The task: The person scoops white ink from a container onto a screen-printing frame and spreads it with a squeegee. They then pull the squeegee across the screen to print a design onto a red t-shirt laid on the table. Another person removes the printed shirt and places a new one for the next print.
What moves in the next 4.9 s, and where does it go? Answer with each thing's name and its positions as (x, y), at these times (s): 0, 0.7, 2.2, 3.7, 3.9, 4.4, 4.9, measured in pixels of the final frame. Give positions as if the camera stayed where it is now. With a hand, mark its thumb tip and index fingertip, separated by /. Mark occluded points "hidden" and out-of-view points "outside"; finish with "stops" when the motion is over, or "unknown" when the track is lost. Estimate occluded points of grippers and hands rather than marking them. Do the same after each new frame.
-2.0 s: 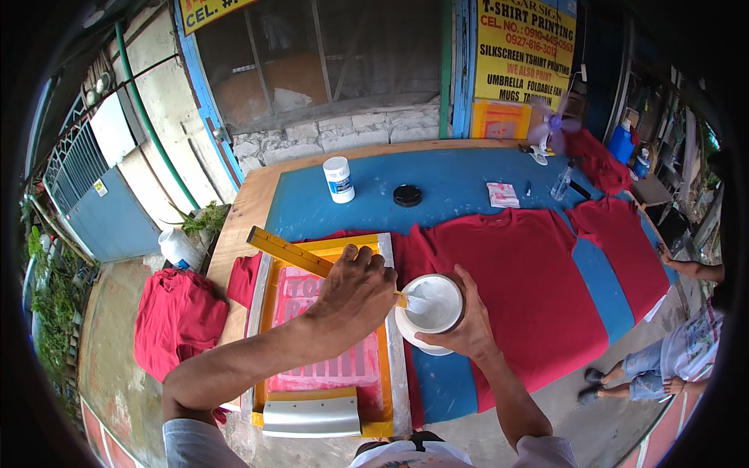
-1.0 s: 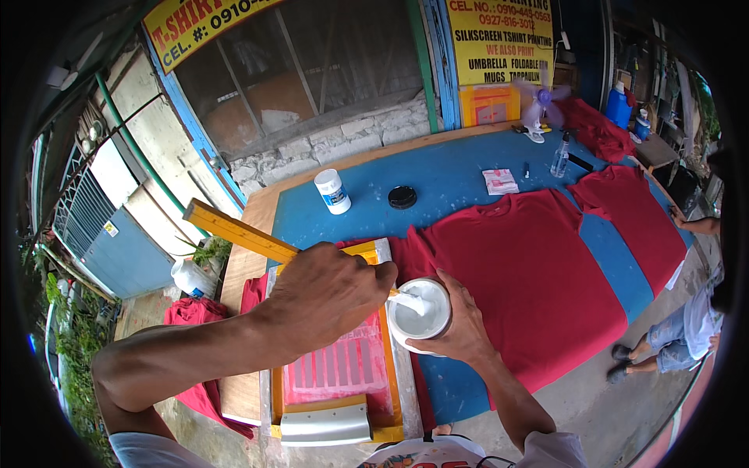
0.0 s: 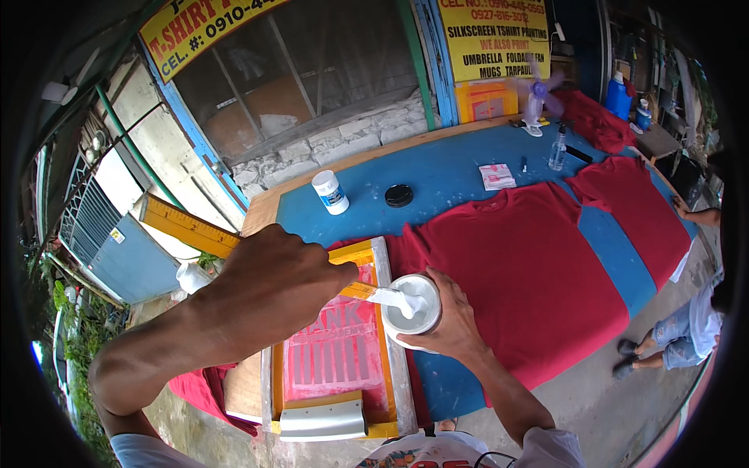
yellow ruler: (318, 276) (330, 267) (314, 308) (347, 268) (333, 260) (333, 273) (327, 263)
left hand: (316, 292)/(321, 285) (333, 286)/(330, 284) (327, 324)/(319, 316) (384, 288)/(387, 285) (343, 279)/(345, 275) (356, 299)/(354, 297) (356, 274)/(347, 276)

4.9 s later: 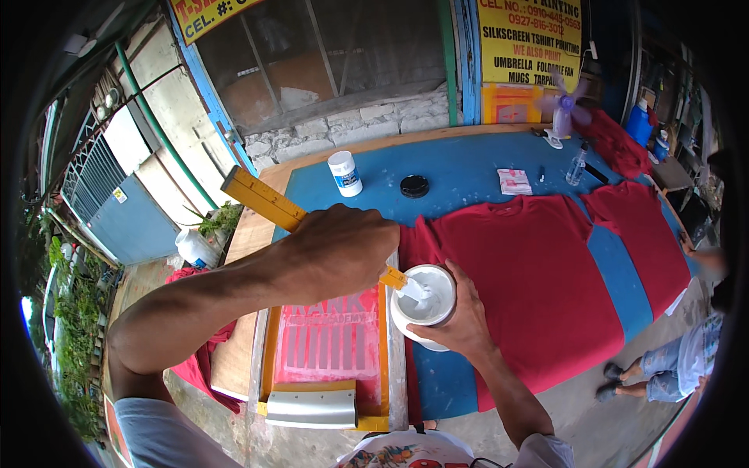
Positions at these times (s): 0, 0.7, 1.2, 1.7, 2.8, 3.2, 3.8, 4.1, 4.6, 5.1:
yellow ruler: (345, 247) (354, 290) (361, 236) (322, 249) (337, 258) (327, 284) (354, 271) (369, 286) (354, 289) (330, 283)
left hand: (376, 262)/(365, 263) (392, 302)/(392, 297) (390, 266)/(389, 267) (349, 279)/(346, 277) (346, 274)/(342, 272) (319, 302)/(324, 285) (371, 284)/(368, 282) (369, 281)/(367, 282) (345, 287)/(345, 284) (318, 278)/(321, 279)
right hand: (410, 327)/(449, 262) (412, 327)/(451, 261) (403, 329)/(438, 262) (403, 329)/(439, 262) (407, 326)/(445, 261) (407, 326)/(445, 261) (406, 329)/(442, 263) (406, 329)/(442, 263) (405, 323)/(444, 256) (397, 319)/(437, 251)

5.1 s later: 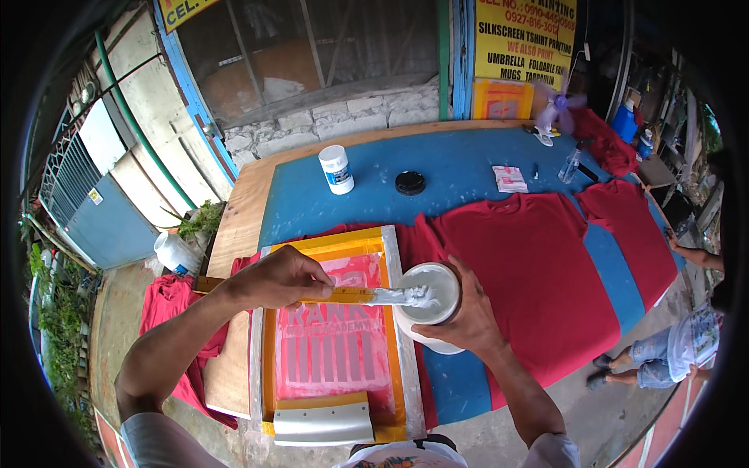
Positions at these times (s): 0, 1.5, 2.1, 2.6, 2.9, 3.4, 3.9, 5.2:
yellow ruler: (343, 296) (262, 285) (295, 273) (298, 271) (295, 274) (290, 270) (265, 270) (304, 248)
left hand: (330, 293)/(331, 291) (228, 291)/(234, 292) (282, 276)/(280, 272) (286, 274)/(285, 269) (283, 276)/(283, 271) (277, 272)/(277, 265) (253, 272)/(252, 269) (326, 270)/(330, 258)
right hand: (415, 329)/(454, 256) (431, 318)/(472, 249) (432, 323)/(479, 253) (432, 324)/(480, 255) (431, 324)/(480, 256) (431, 324)/(482, 256) (431, 325)/(480, 256) (405, 329)/(452, 263)

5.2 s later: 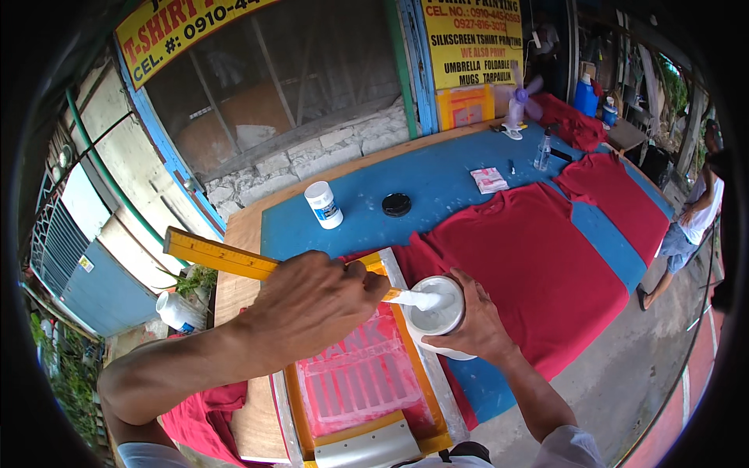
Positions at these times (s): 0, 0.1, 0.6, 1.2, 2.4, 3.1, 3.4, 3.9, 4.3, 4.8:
yellow ruler: (322, 281) (335, 279) (387, 309) (374, 309) (359, 284) (318, 292) (275, 309) (281, 325) stops
large white ink jar: (437, 315) (438, 316) (444, 317) (447, 313) (454, 309) stops
left hand: (347, 298)/(348, 286) (365, 301)/(369, 291) (397, 308)/(391, 308) (367, 305)/(359, 308) (345, 279)/(335, 286) (289, 288)/(289, 295) (247, 313)/(251, 316) (267, 331)/(268, 327) (271, 327)/(270, 322) (264, 327)/(264, 323)
right hand: (427, 340)/(456, 269) (427, 341)/(457, 270) (432, 347)/(465, 275) (435, 340)/(468, 271) (442, 332)/(475, 263) (448, 327)/(482, 260) (454, 324)/(486, 257) (457, 320)/(488, 254) stops

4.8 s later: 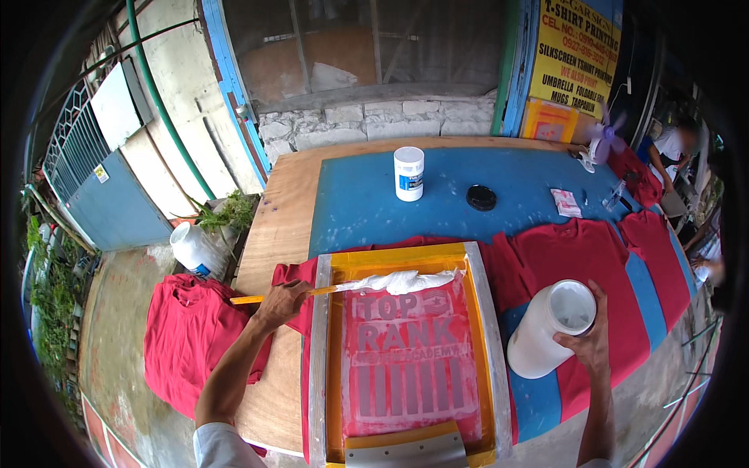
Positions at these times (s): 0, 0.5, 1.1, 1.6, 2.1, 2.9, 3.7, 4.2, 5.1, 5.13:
yellow ruler: (326, 290) (324, 292) (328, 290) (326, 292) (330, 288) (324, 285) (334, 290) (344, 306) (544, 249) (551, 250)
left hand: (306, 294)/(308, 289) (304, 295)/(306, 289) (309, 296)/(311, 291) (308, 296)/(309, 291) (312, 292)/(313, 286) (301, 287)/(302, 286) (315, 294)/(317, 289) (327, 313)/(327, 315) (544, 265)/(530, 250) (555, 273)/(545, 256)
right hand: (553, 338)/(589, 279) (553, 338)/(589, 280) (554, 342)/(591, 281) (552, 340)/(589, 279) (552, 339)/(590, 279) (540, 342)/(584, 283) (553, 341)/(591, 281) (547, 342)/(589, 282) (530, 344)/(574, 285) (529, 345)/(573, 286)

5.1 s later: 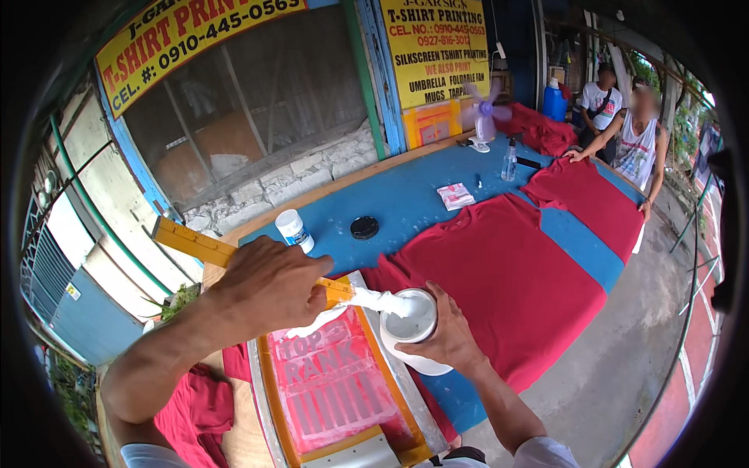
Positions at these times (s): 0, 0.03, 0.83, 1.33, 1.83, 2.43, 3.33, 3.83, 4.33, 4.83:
yellow ruler: (310, 280) (316, 278) (373, 313) (362, 311) (349, 304) (334, 304) (251, 327) (252, 352) (260, 344) (252, 346)
left hand: (310, 292)/(299, 284) (323, 294)/(314, 284) (370, 312)/(360, 312) (357, 305)/(341, 306) (342, 298)/(325, 302) (322, 300)/(303, 309) (229, 329)/(232, 338) (242, 358)/(241, 356) (251, 351)/(249, 348) (242, 353)/(241, 350)
right hand: (398, 347)/(432, 282) (399, 348)/(432, 283) (405, 351)/(437, 288) (400, 349)/(432, 286) (404, 347)/(437, 284) (406, 348)/(440, 280) (421, 338)/(451, 273) (426, 333)/(459, 266) stops

